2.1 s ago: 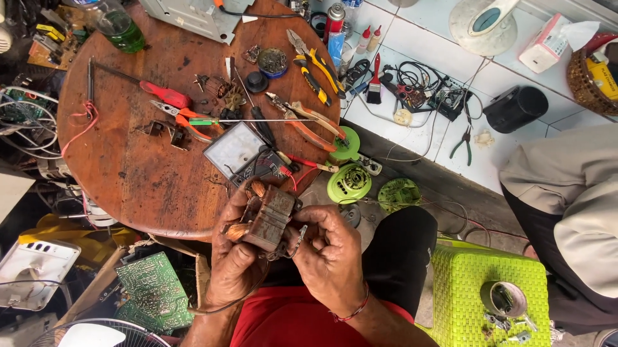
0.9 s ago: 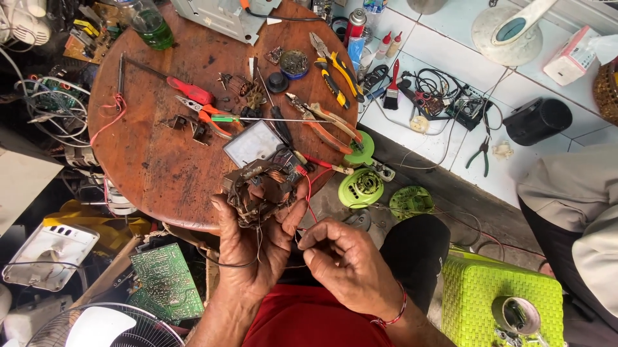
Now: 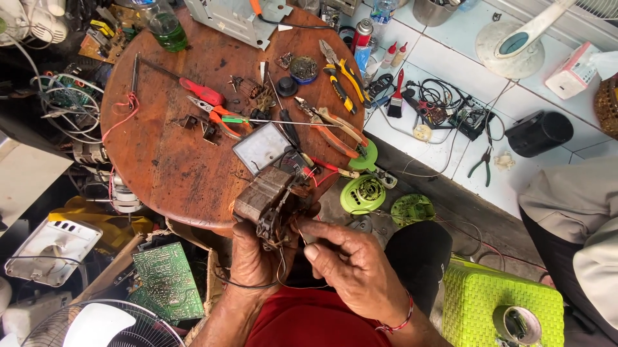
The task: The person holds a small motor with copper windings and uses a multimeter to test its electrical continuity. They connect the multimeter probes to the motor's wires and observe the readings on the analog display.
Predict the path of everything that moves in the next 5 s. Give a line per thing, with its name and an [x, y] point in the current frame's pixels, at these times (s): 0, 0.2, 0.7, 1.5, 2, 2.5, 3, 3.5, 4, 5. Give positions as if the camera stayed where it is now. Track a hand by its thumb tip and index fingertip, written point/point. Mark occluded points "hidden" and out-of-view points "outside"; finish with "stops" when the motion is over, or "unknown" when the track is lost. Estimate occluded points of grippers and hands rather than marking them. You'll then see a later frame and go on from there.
small motor stator with copper windings: [273, 203] [276, 213] [304, 228] [332, 248] [320, 223] [294, 220] [304, 228] [290, 229] [274, 206] [252, 182]
left hand: [239, 230]/[294, 187] [244, 237]/[275, 183] [304, 273]/[282, 188] [330, 295]/[326, 207] [336, 251]/[313, 192] [298, 226]/[277, 197] [304, 238]/[283, 200] [296, 246]/[263, 208] [290, 227]/[253, 182] [240, 192]/[237, 177]
right hand: [310, 251]/[299, 227] [317, 254]/[300, 228] [325, 264]/[318, 272] [333, 271]/[318, 259] [377, 235]/[367, 216] [294, 231]/[289, 226] [311, 213]/[303, 209] [367, 191]/[359, 184] [344, 245]/[333, 242] [318, 216]/[307, 208]

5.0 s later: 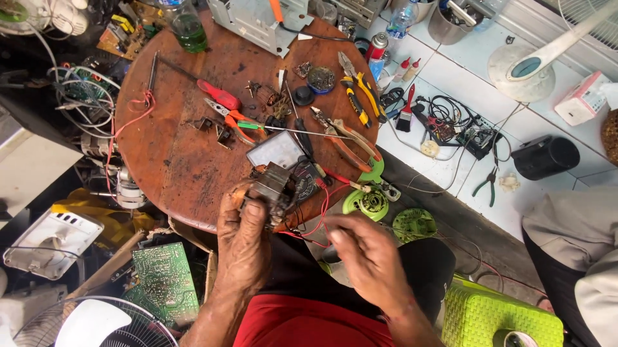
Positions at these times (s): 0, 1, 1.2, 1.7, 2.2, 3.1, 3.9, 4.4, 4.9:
small motor stator with copper windings: [268, 194] [277, 215] [275, 217] [247, 199] [254, 200] [244, 184] [262, 200] [271, 208] [276, 210]
left hand: [256, 204]/[253, 188] [257, 238]/[265, 208] [254, 244]/[265, 202] [213, 214]/[255, 180] [211, 197]/[267, 185] [201, 188]/[252, 168] [222, 215]/[272, 178] [237, 238]/[262, 184] [239, 243]/[263, 185]
right hand: [334, 234]/[323, 224] [295, 227]/[293, 239] [300, 233]/[296, 239] [308, 240]/[297, 240] [345, 226]/[338, 226] [408, 330]/[399, 338] [302, 238]/[299, 218] [298, 251]/[280, 233] [314, 270]/[291, 233]

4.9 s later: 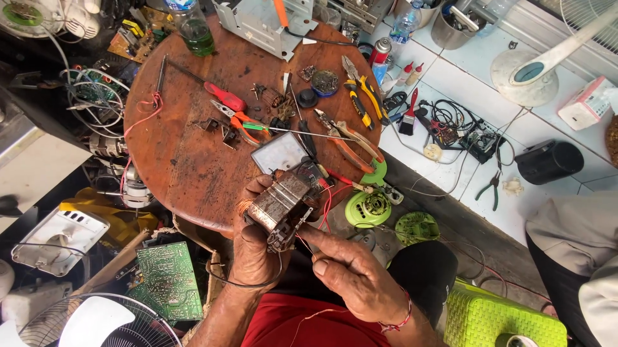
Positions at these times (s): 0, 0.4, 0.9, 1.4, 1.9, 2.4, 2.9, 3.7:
small motor stator with copper windings: [282, 206] [294, 219] [325, 251] [328, 270] [315, 236] [312, 235] [313, 233] [305, 228]
left hand: [247, 236]/[270, 182] [268, 247]/[280, 185] [325, 305]/[303, 207] [327, 324]/[317, 228] [331, 272]/[305, 202] [310, 243]/[294, 222] [307, 248]/[300, 232] [314, 251]/[279, 208]
right hand: [319, 265]/[296, 229] [326, 271]/[301, 240] [322, 300]/[304, 279] [328, 306]/[321, 299] [369, 254]/[356, 241] [318, 242]/[316, 237] [352, 217]/[352, 221] [361, 257]/[360, 263]

